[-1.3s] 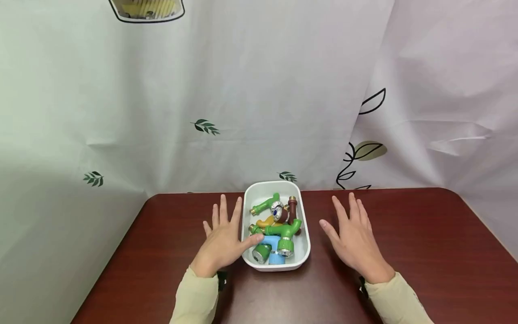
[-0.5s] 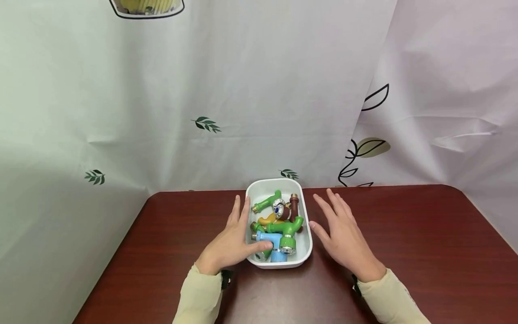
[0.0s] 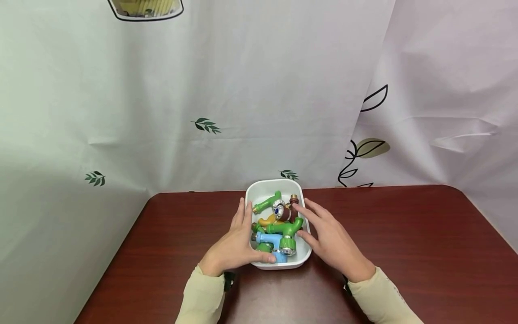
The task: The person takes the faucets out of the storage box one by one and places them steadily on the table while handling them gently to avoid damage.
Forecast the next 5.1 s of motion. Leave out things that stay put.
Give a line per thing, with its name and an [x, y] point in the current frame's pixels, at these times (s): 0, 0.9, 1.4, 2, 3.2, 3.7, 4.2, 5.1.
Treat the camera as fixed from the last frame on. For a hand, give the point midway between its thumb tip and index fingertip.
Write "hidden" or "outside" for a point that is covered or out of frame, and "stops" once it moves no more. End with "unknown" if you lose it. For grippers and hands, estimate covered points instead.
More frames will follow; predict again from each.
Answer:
green plastic faucet: [287, 230] [287, 230] [286, 231] [285, 231] [285, 230] [287, 221] [295, 212] [307, 201]
right hand: [293, 222] [286, 234] [286, 235] [285, 234] [290, 232] [294, 225] [303, 217] [315, 207]

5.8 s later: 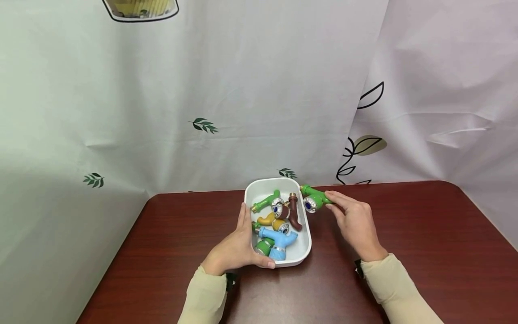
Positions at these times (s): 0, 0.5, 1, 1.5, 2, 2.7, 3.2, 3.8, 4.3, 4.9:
green plastic faucet: [316, 197] [320, 199] [322, 202] [320, 208] [320, 210] [320, 211] [321, 213] stops
right hand: [325, 200] [329, 202] [329, 205] [327, 210] [328, 213] [328, 214] [329, 216] [328, 220] stops

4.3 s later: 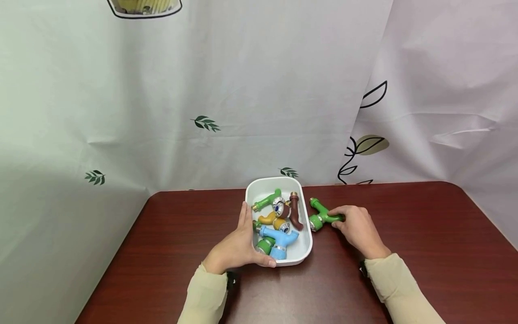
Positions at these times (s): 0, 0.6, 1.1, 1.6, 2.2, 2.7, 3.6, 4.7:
right hand: [330, 221] [331, 223] [332, 222] [329, 216] [319, 212] [303, 220] [292, 230] [286, 237]

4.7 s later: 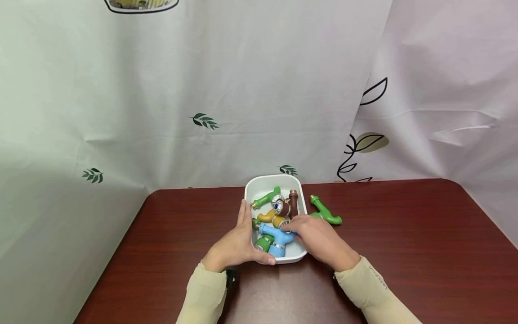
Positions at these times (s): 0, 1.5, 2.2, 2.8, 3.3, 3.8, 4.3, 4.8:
light blue plastic faucet: [279, 237] [278, 236] [279, 232] [281, 226] [282, 222] [286, 216] [294, 207] [309, 199]
right hand: [285, 235] [281, 241] [283, 236] [287, 230] [290, 227] [295, 223] [304, 214] [317, 207]

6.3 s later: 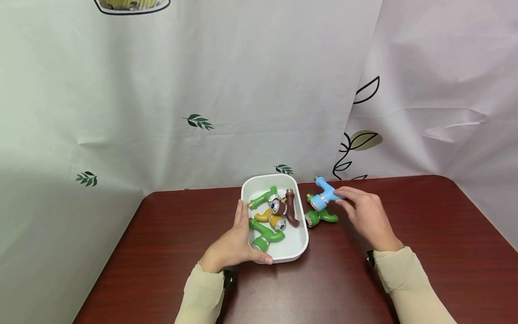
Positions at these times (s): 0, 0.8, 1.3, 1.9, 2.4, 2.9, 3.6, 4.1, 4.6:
light blue plastic faucet: [327, 193] [337, 194] [340, 197] [340, 199] [341, 200] stops
right hand: [334, 198] [343, 198] [347, 199] [347, 201] [349, 203] [351, 206] stops

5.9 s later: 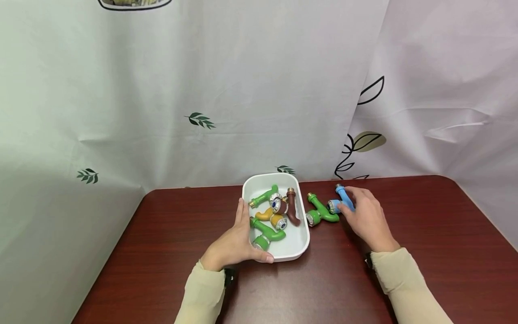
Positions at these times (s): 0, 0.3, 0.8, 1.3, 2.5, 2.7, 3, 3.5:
right hand: [341, 198] [335, 197] [319, 202] [305, 211] [278, 230] [277, 233] [276, 235] [276, 240]

